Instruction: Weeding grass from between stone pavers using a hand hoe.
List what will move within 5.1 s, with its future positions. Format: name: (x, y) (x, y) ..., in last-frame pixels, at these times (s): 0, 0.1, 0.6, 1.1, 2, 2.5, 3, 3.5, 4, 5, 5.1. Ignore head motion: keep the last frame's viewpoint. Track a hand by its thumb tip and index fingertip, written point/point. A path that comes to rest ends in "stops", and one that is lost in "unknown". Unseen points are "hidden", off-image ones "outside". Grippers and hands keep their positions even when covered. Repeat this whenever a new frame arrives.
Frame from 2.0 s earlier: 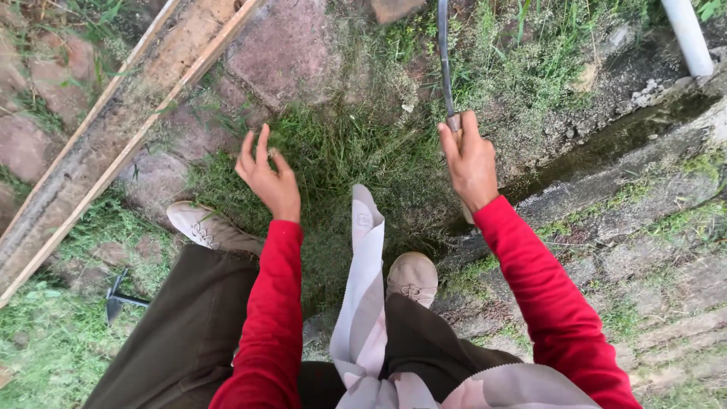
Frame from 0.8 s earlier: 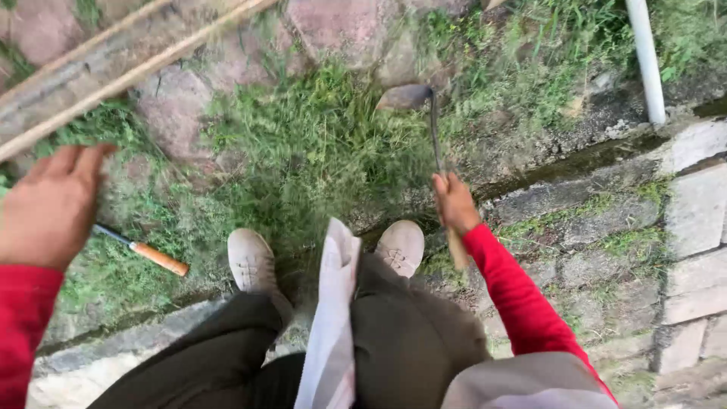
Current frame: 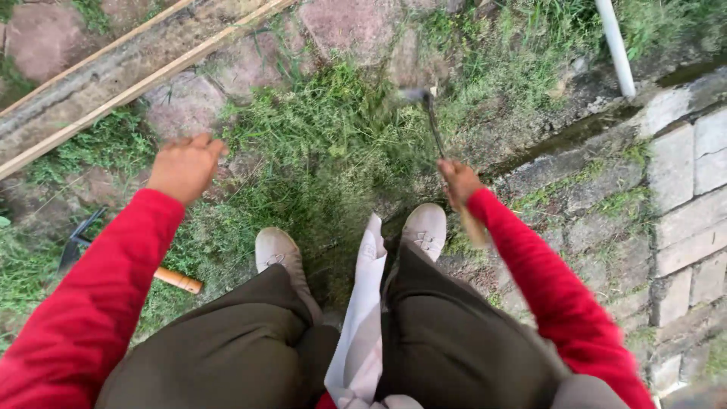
curved hand hoe with pale wooden handle: (440, 145) (449, 145) (418, 61) (411, 164) (410, 87) (421, 131) (433, 68) (418, 80) (428, 134) (471, 99) (470, 98)
left hand: (215, 157)/(217, 149) (218, 156)/(224, 150) (212, 155)/(225, 149) (282, 78)/(289, 68) (231, 166)/(224, 162) (210, 176)/(208, 170) (206, 186)/(204, 179) (211, 190)/(214, 185) stops
right hand: (445, 155)/(446, 164) (456, 163)/(453, 167) (415, 80)/(414, 83) (425, 192)/(432, 192) (411, 109)/(413, 119) (429, 161)/(439, 165) (426, 97)/(429, 107) (417, 106)/(419, 115) (433, 155)/(436, 165) (465, 122)/(463, 131) (460, 123)/(458, 128)

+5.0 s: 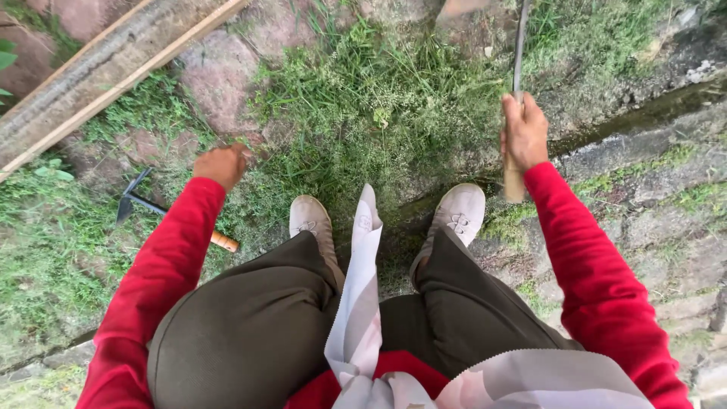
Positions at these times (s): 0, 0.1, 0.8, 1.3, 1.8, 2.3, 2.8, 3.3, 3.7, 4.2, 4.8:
curved hand hoe with pale wooden handle: (518, 70) (517, 69) (507, 80) (589, 66) (598, 77) (548, 76) (512, 44) (498, 57) (489, 68) (497, 39) (518, 37)
clump of green grass with pale roots: hidden hidden hidden hidden hidden (432, 67) (423, 75) (428, 69) (431, 65) (434, 65) (458, 96)
left hand: (242, 158)/(247, 153) (242, 156)/(247, 152) (256, 115)/(250, 112) outside (420, 48)/(415, 17) (427, 34)/(414, 53) (417, 46)/(421, 62) (422, 42)/(425, 55) (425, 39)/(425, 54) (428, 40)/(425, 51) (443, 98)/(443, 92)
right hand: (507, 97)/(504, 106) (501, 98)/(499, 103) (499, 106)/(496, 113) (574, 92)/(569, 110) (583, 106)/(577, 123) (537, 106)/(534, 120) (501, 77)/(498, 90) (488, 87)/(486, 95) (485, 88)/(487, 92) (490, 71)/(488, 87) (512, 67)/(511, 75)

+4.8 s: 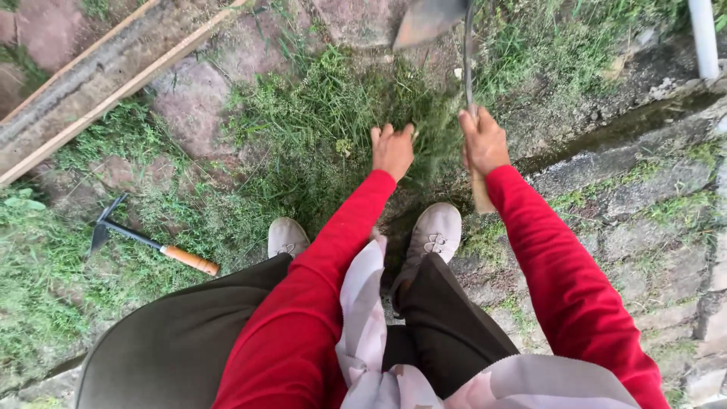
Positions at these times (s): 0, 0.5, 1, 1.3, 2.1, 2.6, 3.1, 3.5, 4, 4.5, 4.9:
curved hand hoe with pale wooden handle: (468, 85) (500, 114) (474, 143) (503, 111) (384, 113) (413, 78) (361, 87) (353, 105) (355, 96) (365, 100) (377, 94)
clump of green grass with pale roots: (420, 134) (409, 168) hidden hidden hidden hidden hidden hidden hidden hidden hidden
left hand: (406, 136)/(406, 130) (367, 196)/(376, 194) (377, 114)/(373, 75) (338, 70)/(310, 21) (313, 119)/(309, 123) (341, 87)/(298, 36) (315, 112)/(304, 105) (322, 116)/(320, 117) (323, 112)/(322, 115) (323, 101)/(324, 109) (329, 109)/(339, 114)
right hand: (464, 114)/(465, 120) (490, 142)/(490, 150) (471, 173)/(475, 175) (491, 145)/(493, 154) (387, 138)/(396, 137) (410, 116)/(419, 126) (368, 114)/(378, 120) (364, 130)/(373, 131) (363, 128)/(373, 128) (369, 130)/(376, 133) (382, 123)/(392, 129)

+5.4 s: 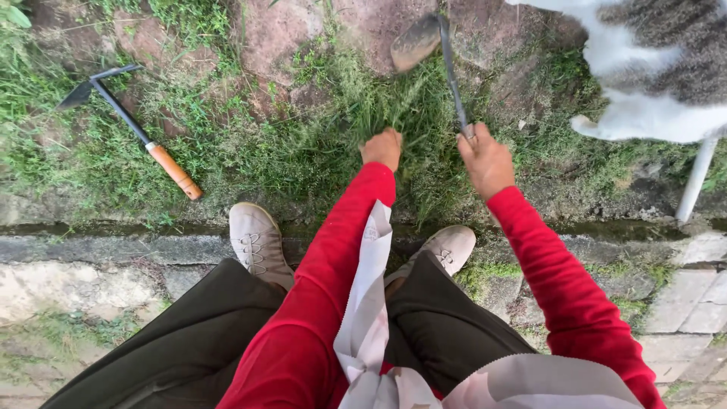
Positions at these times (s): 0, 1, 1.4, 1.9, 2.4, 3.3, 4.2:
curved hand hoe with pale wooden handle: (460, 110) (474, 161) (486, 102) (505, 130) (518, 103) (500, 108) (493, 102)
left hand: (397, 136)/(392, 142) (375, 126)/(375, 90) (359, 154)/(366, 125) (355, 101)/(358, 90) (345, 103)/(342, 92) (351, 104)/(353, 90) (355, 105)/(357, 91)
right hand: (462, 138)/(470, 142) (473, 188)/(479, 193) (475, 132)/(479, 137) (491, 148)/(488, 160) (499, 118)/(495, 126) (486, 132)/(484, 137) (477, 125)/(476, 132)

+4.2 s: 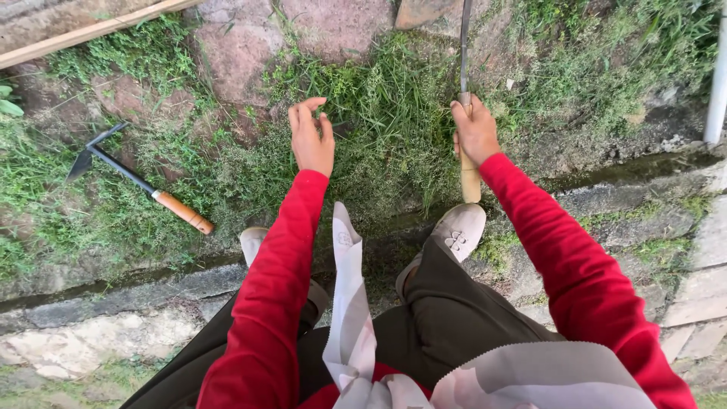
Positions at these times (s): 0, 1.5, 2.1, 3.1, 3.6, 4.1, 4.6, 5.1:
curved hand hoe with pale wooden handle: (463, 75) (456, 84) (476, 59) (402, 172) (429, 99) (361, 91) (351, 82) (397, 178)
left hand: (322, 115)/(320, 101) (374, 90)/(365, 91) (259, 164)/(259, 157) (285, 69)/(279, 57) (347, 54)/(326, 4) (310, 65)/(304, 61) (309, 67)/(307, 64) (252, 156)/(248, 151)
right hand: (453, 103)/(454, 110) (447, 109)/(444, 119) (467, 82)/(462, 94) (406, 191)/(417, 204) (414, 126)/(422, 136) (356, 116)/(357, 128) (345, 106)/(348, 114) (401, 197)/(413, 198)

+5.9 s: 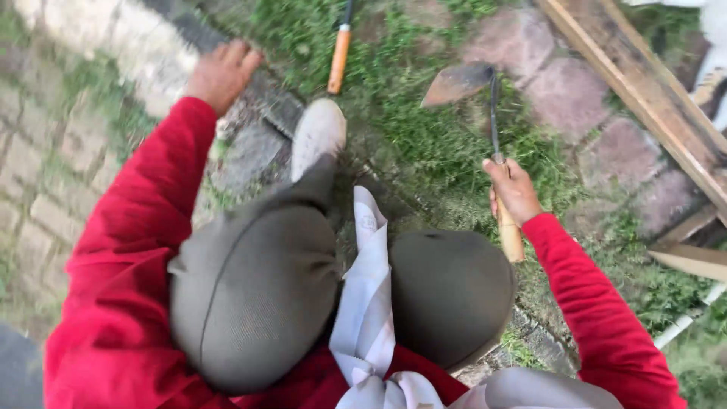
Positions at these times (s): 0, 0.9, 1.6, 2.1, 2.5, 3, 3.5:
curved hand hoe with pale wooden handle: (495, 141) (435, 148) (331, 17) (299, 15) (318, 70) (341, 89) hidden
black hoe-fork with orange handle: (346, 18) (349, 21) outside outside outside (101, 34) (68, 36)
left hand: (236, 75)/(251, 57) (346, 72)/(333, 52) outside outside outside (95, 72)/(84, 58) (90, 72)/(79, 74)
right hand: (486, 162)/(490, 171) (417, 172)/(413, 188) (317, 30)/(328, 45) (295, 33)/(307, 46) (315, 88)/(323, 101) (338, 106)/(346, 125) unknown

